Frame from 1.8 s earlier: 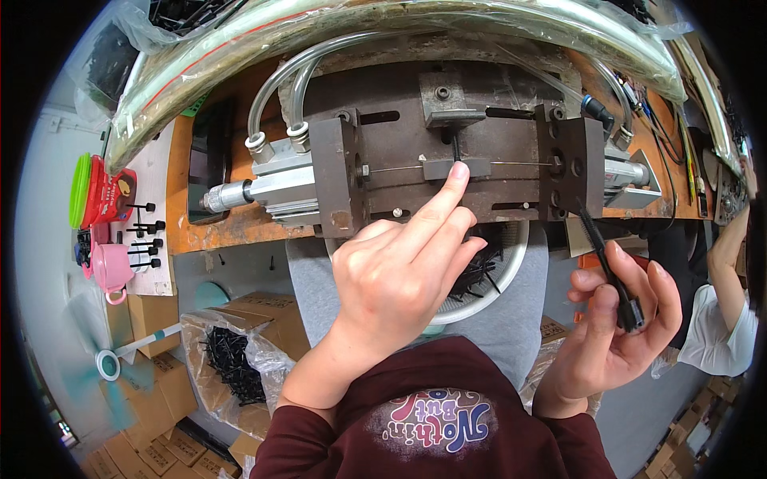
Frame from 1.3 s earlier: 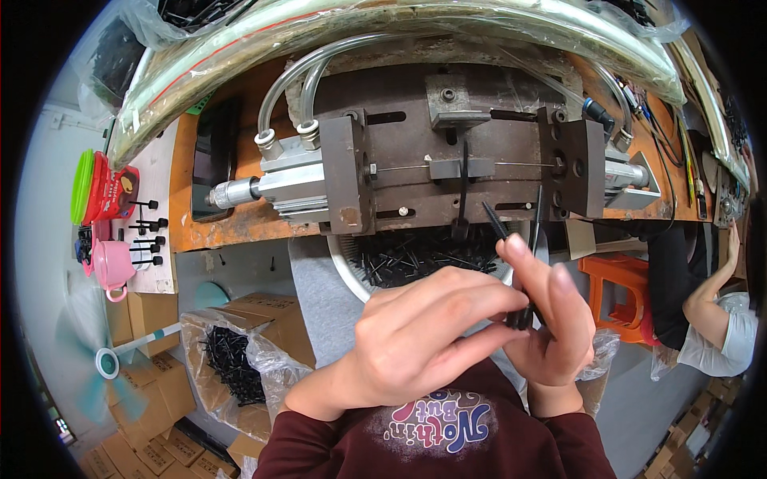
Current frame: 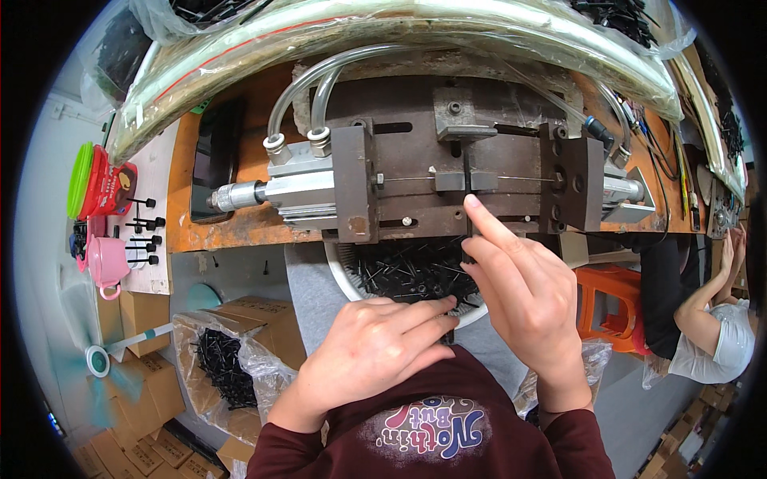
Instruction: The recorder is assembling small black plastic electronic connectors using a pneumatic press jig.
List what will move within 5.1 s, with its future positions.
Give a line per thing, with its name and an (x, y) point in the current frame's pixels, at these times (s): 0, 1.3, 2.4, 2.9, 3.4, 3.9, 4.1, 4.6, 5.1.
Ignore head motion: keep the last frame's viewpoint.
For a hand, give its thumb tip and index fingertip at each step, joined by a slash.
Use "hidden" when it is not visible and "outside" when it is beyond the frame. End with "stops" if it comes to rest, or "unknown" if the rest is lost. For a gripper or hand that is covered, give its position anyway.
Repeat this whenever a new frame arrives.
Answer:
pair of black plastic connectors: (467, 192) (472, 239) hidden hidden hidden hidden hidden hidden hidden
bunch of black plastic connectors: hidden hidden hidden hidden hidden outside outside (626, 59) (590, 243)
left hand: (448, 353)/(451, 323) outside outside outside (486, 474)/(504, 470) (461, 437)/(517, 349) (458, 427)/(508, 341) (433, 295)/(436, 210) (414, 376)/(415, 303)
right hand: (478, 265)/(481, 245) (480, 278)/(481, 265) (434, 328)/(429, 316) (420, 360)/(405, 332) outside outside outside (593, 108)/(561, 54) (552, 285)/(546, 229)

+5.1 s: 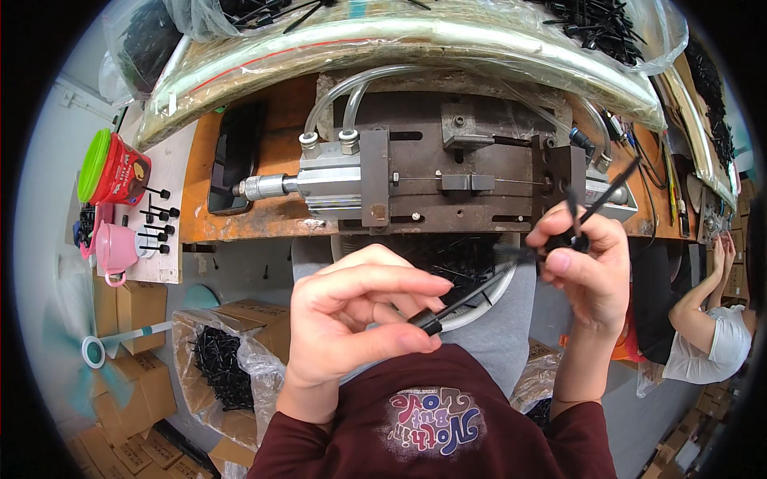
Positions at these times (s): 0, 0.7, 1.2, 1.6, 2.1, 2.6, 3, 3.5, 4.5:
bunch of black plastic connectors: (575, 230) (572, 245) (545, 274) (567, 273) (568, 258) (528, 249) (561, 256) (547, 275) (464, 182)
black plastic connector: (455, 307) (469, 175) (470, 190) hidden hidden hidden hidden hidden hidden
black plastic connector: hidden hidden hidden (480, 203) (467, 175) hidden hidden hidden hidden
black plastic connector: hidden hidden hidden hidden hidden (519, 256) (467, 184) (467, 177) hidden
left hand: (431, 336)/(429, 277) (469, 250)/(471, 226) (502, 291)/(513, 257) (470, 271)/(485, 245) (461, 253)/(465, 226) (489, 314)/(503, 291) (469, 260)/(467, 236) (469, 255)/(470, 228) (459, 264)/(465, 238)
right hand: (544, 266)/(537, 220) (562, 260)/(549, 228) (527, 282)/(537, 259) (567, 252)/(551, 267) (574, 262)/(551, 265) (534, 254)/(511, 260) (558, 266)/(528, 248) (539, 268)/(524, 265) (520, 269)/(513, 262)

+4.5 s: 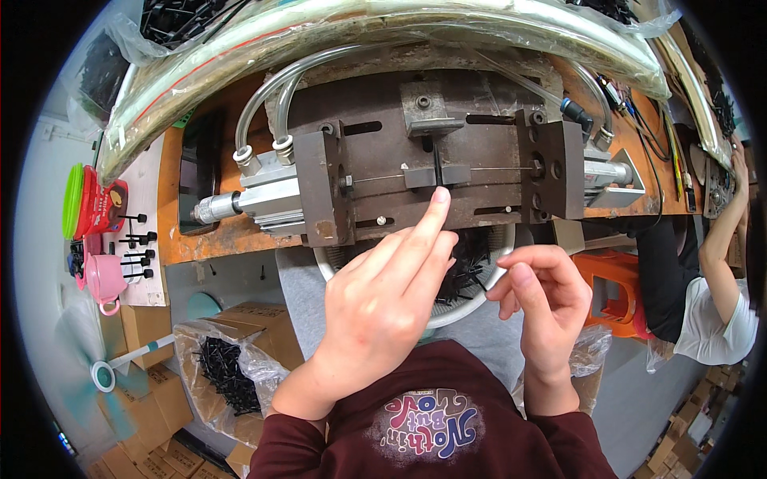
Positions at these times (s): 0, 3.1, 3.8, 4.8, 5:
black plastic connector: hidden outside (538, 15) (438, 163) (437, 161)
black plastic connector: hidden hidden hidden (626, 6) (605, 103)
left hand: (440, 267)/(442, 239) (406, 336)/(411, 320) (442, 305)/(424, 247) (451, 252)/(446, 226) (448, 252)/(444, 227)
right hand: (509, 272)/(501, 262) outside outside (659, 31)/(641, 5) (671, 66)/(635, 61)

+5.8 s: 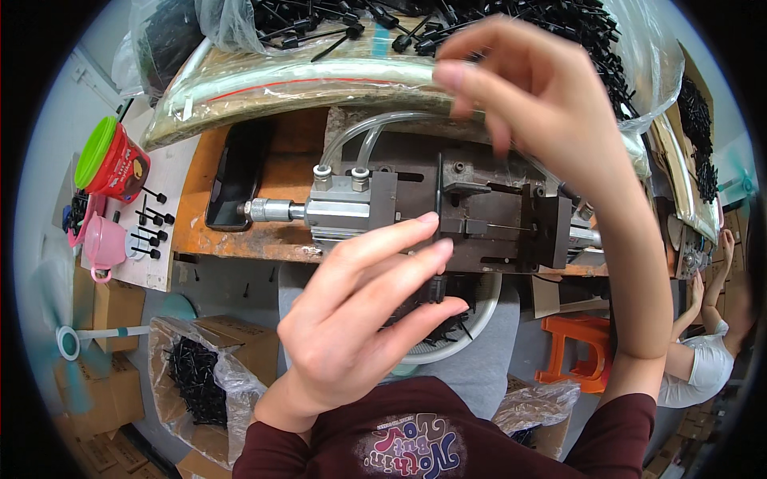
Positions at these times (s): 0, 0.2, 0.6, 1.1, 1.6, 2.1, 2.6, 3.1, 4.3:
black plastic connector: (439, 234) (459, 225) (464, 213) (463, 215) hidden hidden hidden hidden hidden
bunch of black plastic connectors: hidden hidden (453, 22) (577, 27) (547, 222) (567, 268) (560, 280) (590, 289) (510, 330)
black plastic connector: hidden hidden hidden hidden hidden (463, 217) (463, 244) hidden hidden
black plastic connector: hidden hidden hidden hidden hidden hidden (550, 293) (460, 222) hidden
left hand: (449, 305)/(446, 256) (464, 310)/(455, 287) (463, 290)/(460, 271) (472, 296)/(470, 264) (464, 321)/(482, 292) (456, 289)/(458, 269) (487, 356)/(512, 331) (455, 293)/(460, 271) (466, 332)/(490, 326)
right hand: (446, 69)/(445, 62) (466, 39)/(441, 7) (473, 47)/(471, 29) outside/(567, 1) (535, 205)/(521, 204) (588, 248)/(564, 253) (568, 266)/(543, 274) (571, 283)/(576, 268) (481, 321)/(484, 293)

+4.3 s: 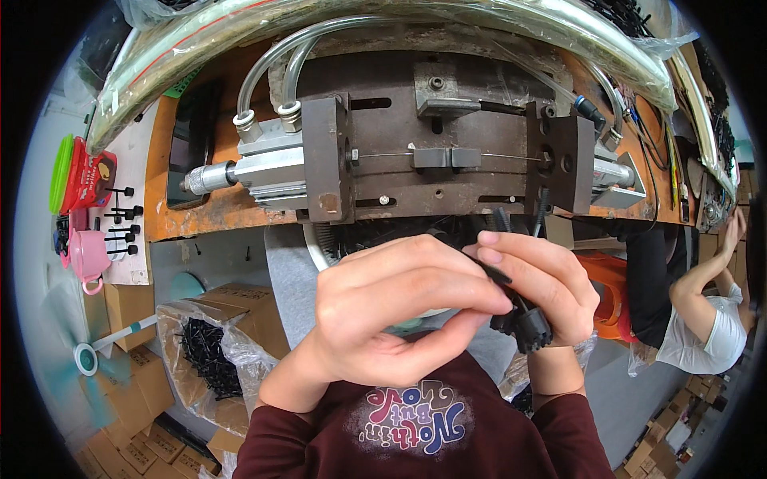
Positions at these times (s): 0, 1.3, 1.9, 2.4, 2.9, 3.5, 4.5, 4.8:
bunch of black plastic connectors: (520, 299) (604, 280) (530, 290) (581, 301) (563, 280) (560, 292) (553, 290) (582, 299)
black plastic connector: hidden (451, 147) (442, 198) hidden hidden hidden hidden hidden
black plastic connector: hidden hidden (513, 278) (451, 157) (451, 151) hidden hidden hidden
black plastic connector: hidden hidden hidden hidden hidden hidden (483, 240) (450, 159)
left hand: (462, 302)/(493, 298) (451, 241)/(453, 213) (487, 345)/(496, 299) (443, 250)/(450, 223) (450, 253)/(456, 218) (442, 259)/(450, 233) (454, 318)/(477, 285) (444, 250)/(450, 220)
right hand: (482, 284)/(484, 250) (580, 278)/(595, 245) (507, 271)/(508, 247) (546, 281)/(581, 274) (526, 278)/(547, 260) (523, 268)/(540, 242) (529, 260)/(536, 236) (503, 339)/(595, 242)

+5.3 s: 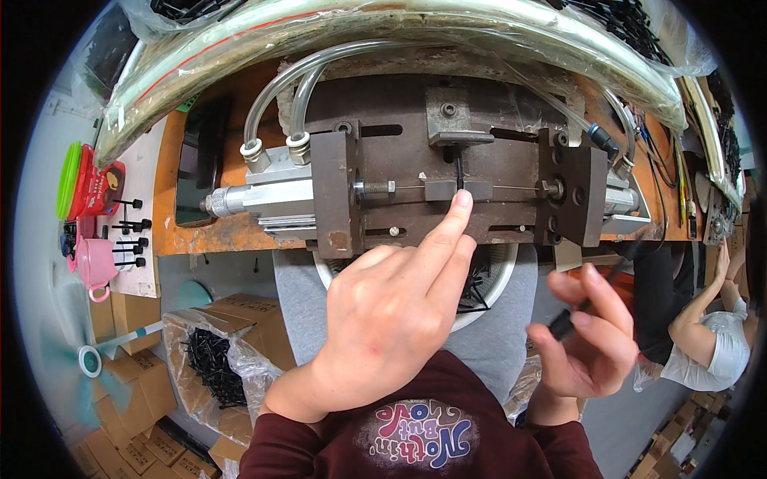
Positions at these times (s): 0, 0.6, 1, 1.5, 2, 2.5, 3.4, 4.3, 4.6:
bunch of black plastic connectors: (585, 302) (459, 184) (458, 205) hidden hidden hidden hidden hidden hidden
bunch of black plastic connectors: hidden hidden hidden outside outside outside (592, 242) (630, 321) (550, 330)
black plastic connector: hidden hidden hidden hidden hidden hidden (395, 281) (461, 181) (461, 218)
left hand: (447, 272)/(458, 247) (440, 366)/(442, 344) (449, 372)/(448, 339) (435, 366)/(430, 341) (430, 361)/(427, 339) (435, 359)/(435, 335) (431, 349)/(414, 251) (461, 270)/(461, 244) (509, 386)/(520, 330)
right hand: (510, 338)/(575, 316) (459, 269)/(466, 254) (473, 254)/(484, 204) outside outside unknown

